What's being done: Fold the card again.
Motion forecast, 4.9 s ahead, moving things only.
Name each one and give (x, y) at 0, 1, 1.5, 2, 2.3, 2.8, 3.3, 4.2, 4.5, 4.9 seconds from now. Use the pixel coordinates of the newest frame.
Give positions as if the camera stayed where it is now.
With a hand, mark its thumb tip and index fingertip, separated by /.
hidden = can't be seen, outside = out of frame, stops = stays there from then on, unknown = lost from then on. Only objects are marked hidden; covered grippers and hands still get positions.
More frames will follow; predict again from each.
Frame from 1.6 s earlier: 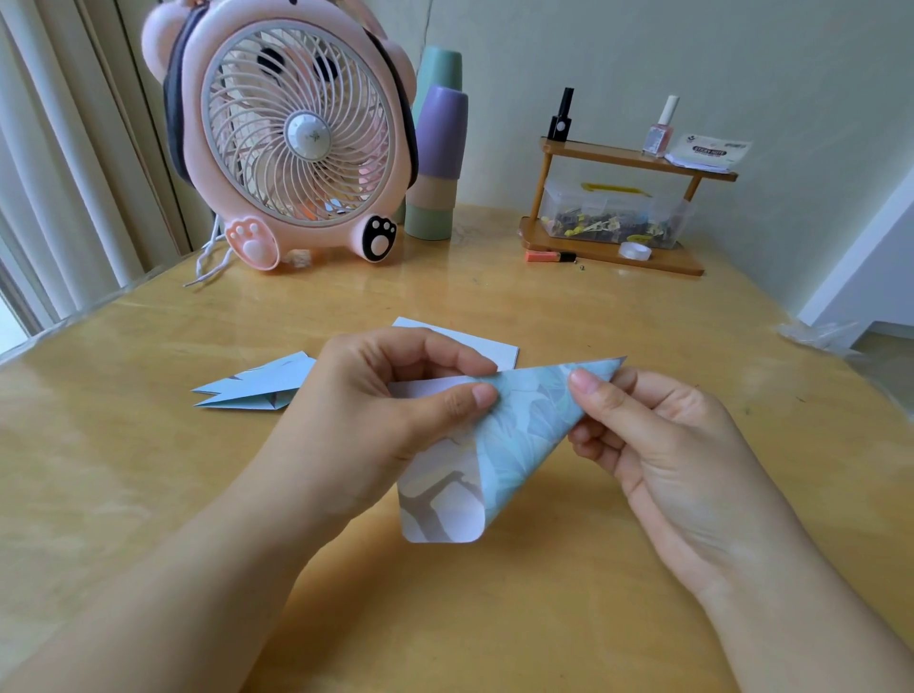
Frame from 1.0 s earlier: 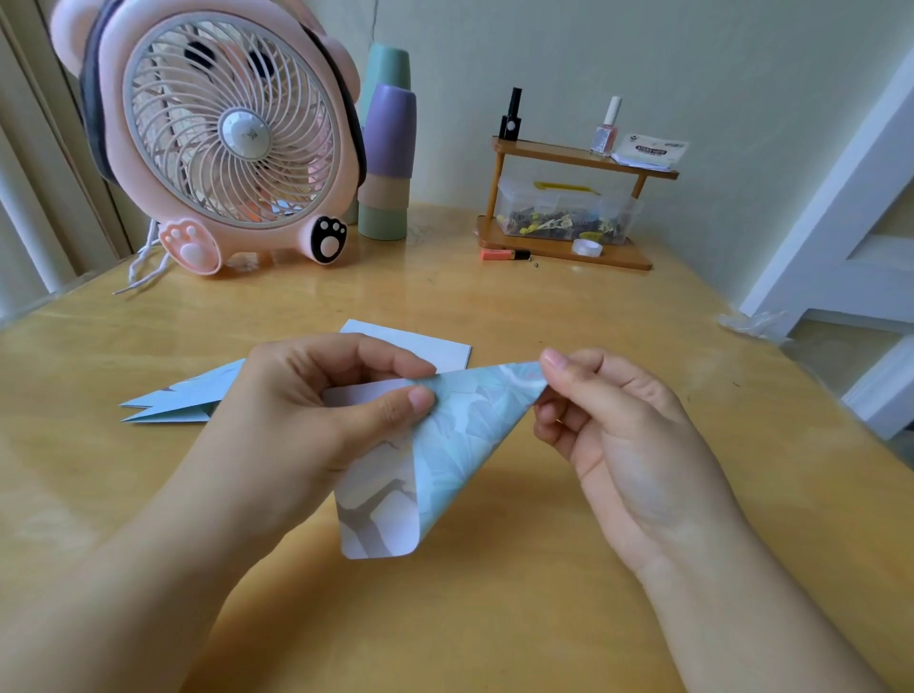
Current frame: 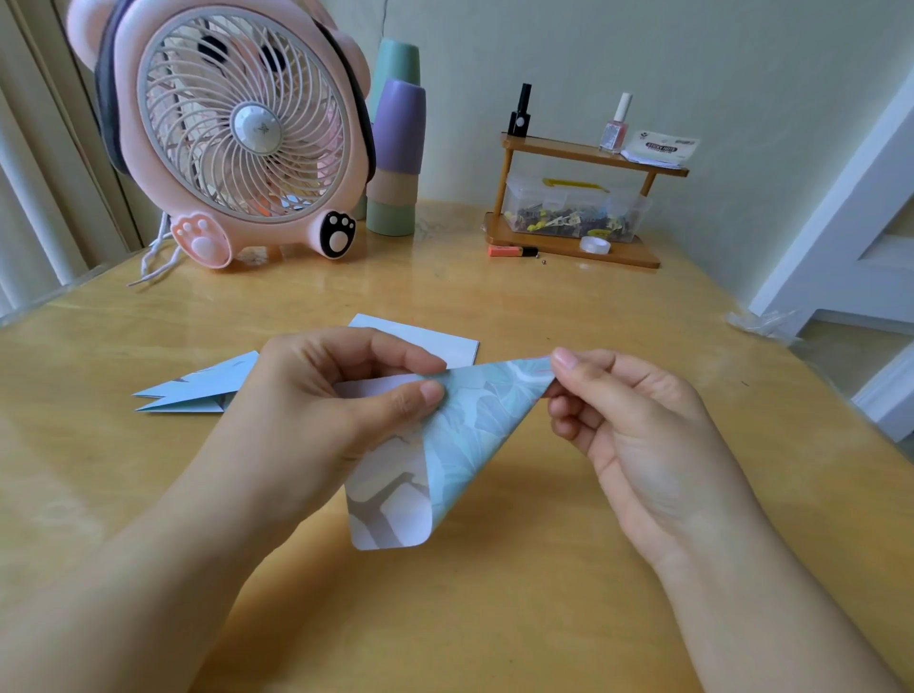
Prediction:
blue and white patterned paper card: (433, 446) (358, 570) (368, 570) (346, 561) (337, 569) (336, 569) (351, 563) (354, 568) (334, 580) (328, 588)
left hand: (446, 394)/(453, 373) (405, 525)/(424, 481) (395, 504)/(411, 437) (375, 676)/(395, 625) (364, 681)/(399, 625) (346, 687)/(397, 630) (343, 689)/(397, 615) (350, 650)/(354, 655) (305, 654)/(308, 666) (269, 635)/(270, 658)
right hand: (547, 361)/(547, 379) (441, 516)/(454, 528) (483, 536)/(400, 547) (468, 552)/(397, 533) (453, 661)/(378, 619) (395, 615)/(399, 653) (487, 584)/(490, 619) (424, 601)/(422, 644) stops

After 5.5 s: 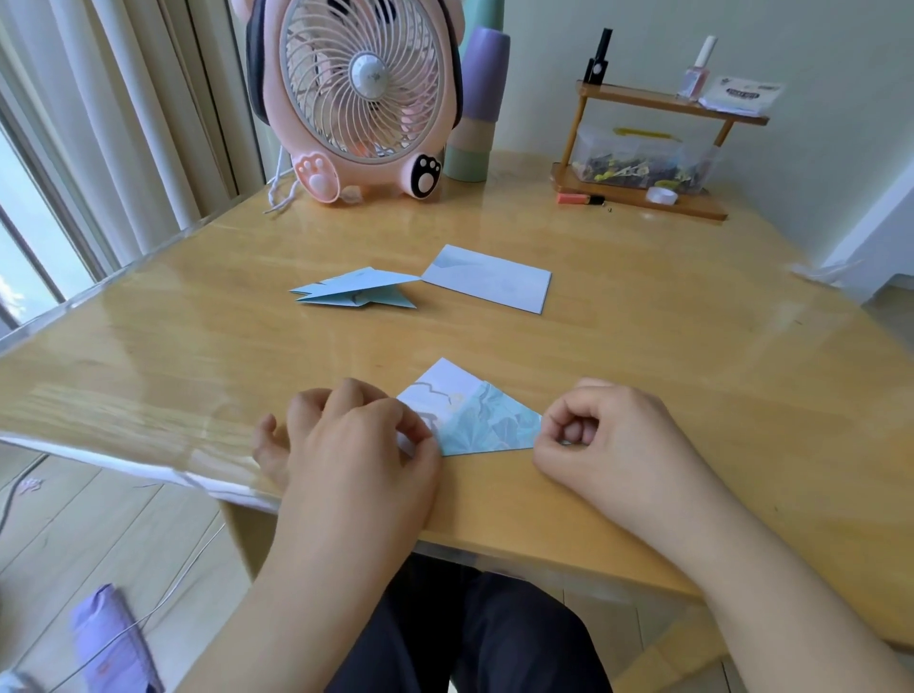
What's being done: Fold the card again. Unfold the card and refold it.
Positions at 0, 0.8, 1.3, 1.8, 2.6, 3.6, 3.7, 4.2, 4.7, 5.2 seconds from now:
blue and white patterned paper card: (460, 414) (465, 414) (468, 408) (492, 302) (513, 330) (481, 335) (471, 335) (493, 459) (501, 416) (507, 445)
left hand: (421, 420)/(419, 442) (417, 422)/(418, 440) (445, 435)/(444, 424) (486, 320)/(497, 327) (500, 350)/(512, 358) (479, 372)/(474, 361) (467, 373)/(464, 370) (515, 404)/(514, 373) (472, 376)/(474, 386) (473, 493)/(495, 481)
right hand: (538, 439)/(547, 455) (547, 416)/(562, 428) (525, 410)/(532, 380) (522, 357)/(521, 340) (567, 343)/(552, 368) (561, 347)/(569, 354) (578, 342)/(581, 350) (554, 344)/(555, 321) (582, 450)/(537, 411) (568, 484)/(552, 473)

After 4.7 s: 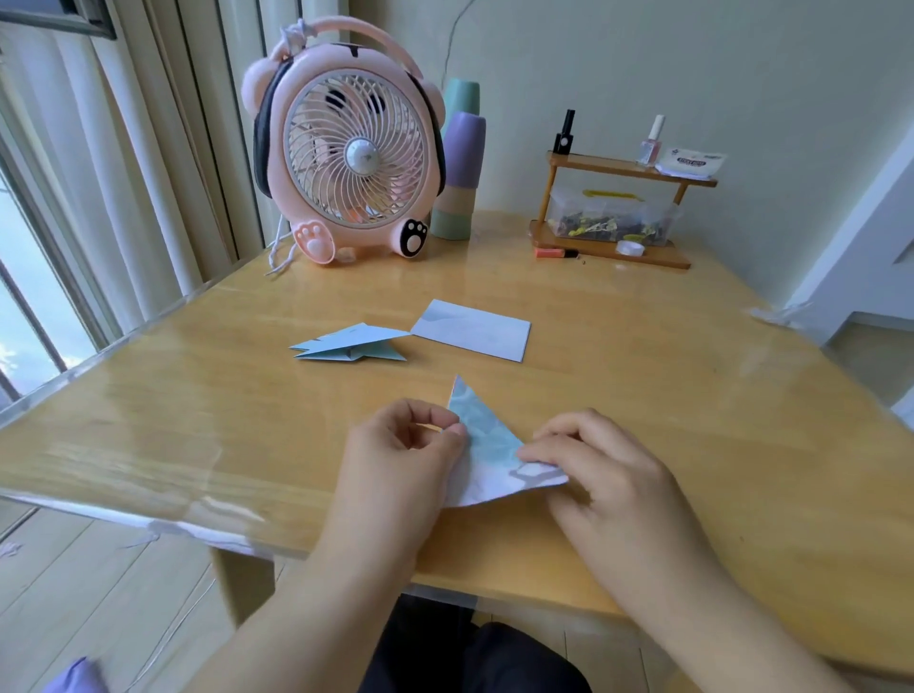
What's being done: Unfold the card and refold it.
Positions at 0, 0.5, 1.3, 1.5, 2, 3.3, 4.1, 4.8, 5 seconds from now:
blue and white patterned paper card: (486, 460) (492, 487) (495, 473) (495, 476) (495, 476) (511, 423) (491, 430) (504, 412) (492, 459)
left hand: (458, 423)/(460, 433) (461, 534)/(482, 522) (464, 477)/(439, 500) (461, 474)/(436, 490) (458, 485)/(488, 493) (487, 425)/(486, 432) (458, 435)/(455, 447) (481, 419)/(479, 427) (446, 452)/(455, 467)
right hand: (561, 490)/(518, 454) (549, 523)/(535, 513) (533, 485)/(557, 508) (537, 482)/(556, 507) (529, 469)/(564, 497) (540, 418)/(526, 428) (549, 437)/(548, 436) (547, 409)/(539, 411) (559, 463)/(525, 468)

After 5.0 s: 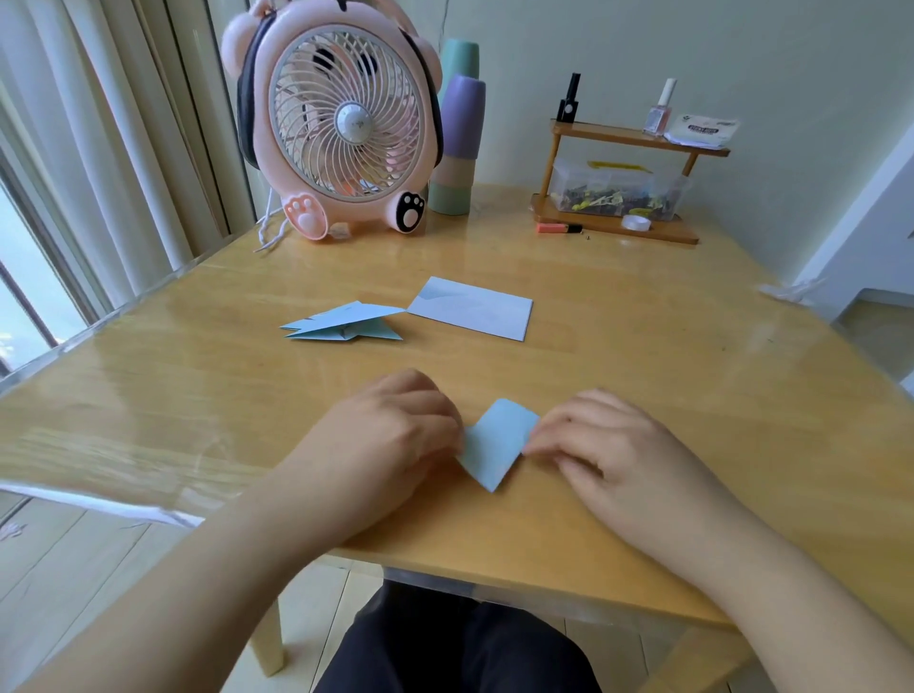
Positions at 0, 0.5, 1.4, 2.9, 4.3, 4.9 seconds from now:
blue and white patterned paper card: (493, 443) (483, 449) (469, 450) (480, 443) (498, 449) (497, 435)
left hand: (444, 436)/(453, 451) (408, 479)/(447, 467) (470, 540)/(475, 514) (467, 519)/(457, 517) (533, 519)/(511, 530) (508, 479)/(484, 483)
right hand: (562, 447)/(527, 451) (559, 477)/(498, 474) (486, 485)/(497, 495) (504, 423)/(512, 412) (539, 504)/(526, 508) (513, 467)/(536, 468)

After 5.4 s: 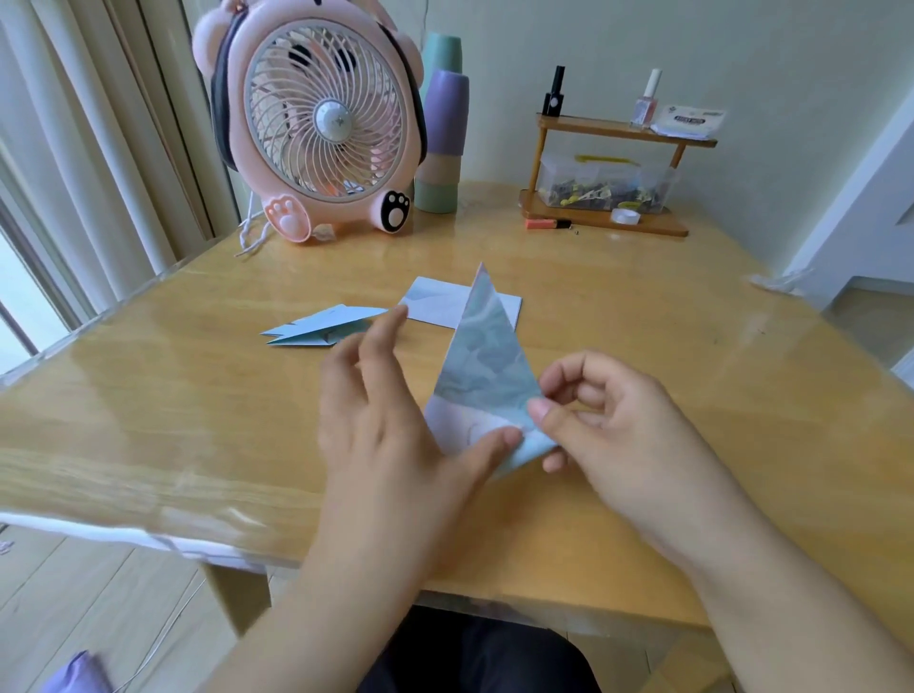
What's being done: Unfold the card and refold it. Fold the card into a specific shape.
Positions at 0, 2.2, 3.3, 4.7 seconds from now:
blue and white patterned paper card: (483, 389) (482, 329) (527, 385) (512, 422)
left hand: (525, 434)/(420, 310) (539, 306)/(514, 288) (520, 321)/(515, 324) (539, 403)/(531, 411)
right hand: (528, 400)/(537, 396) (520, 297)/(517, 336) (537, 328)/(540, 352) (527, 369)/(546, 387)

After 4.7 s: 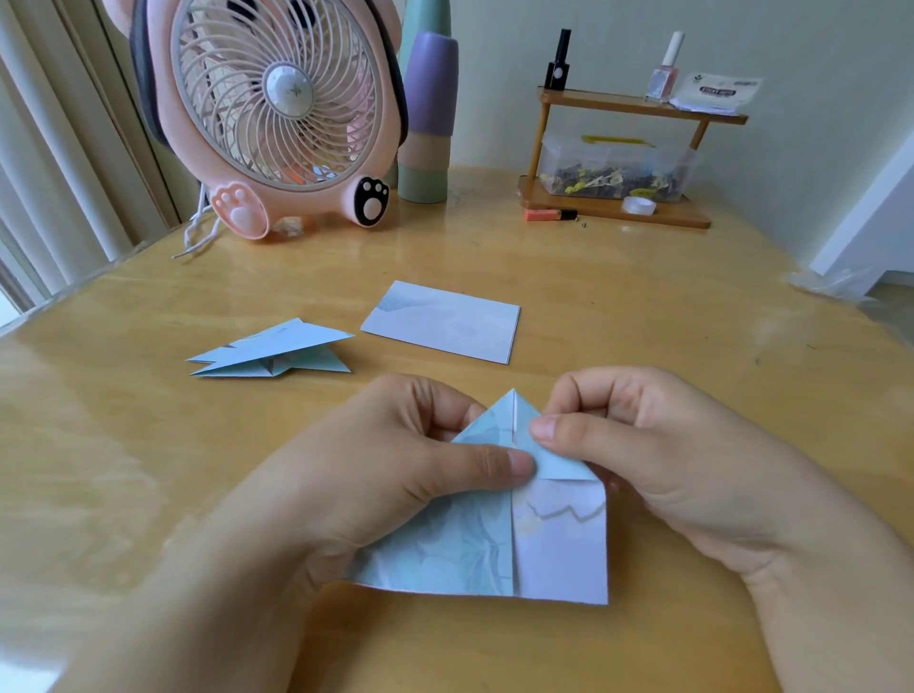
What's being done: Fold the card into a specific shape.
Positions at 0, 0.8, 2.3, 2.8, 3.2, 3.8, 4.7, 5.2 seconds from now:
blue and white patterned paper card: (503, 514) (508, 530) (508, 541) (514, 543) (500, 517) (503, 518) (497, 511) (493, 531)
left hand: (543, 488)/(532, 489) (539, 503)/(538, 501) (535, 502)/(525, 513) (540, 506)/(524, 521) (530, 473)/(513, 494) (514, 481)/(518, 488) (519, 484)/(507, 486) (511, 519)/(502, 504)
right hand: (526, 434)/(554, 462) (521, 444)/(534, 463) (519, 442)/(532, 465) (501, 435)/(538, 454) (519, 440)/(521, 460) (527, 448)/(540, 466) (522, 455)/(530, 469) (532, 483)/(564, 509)

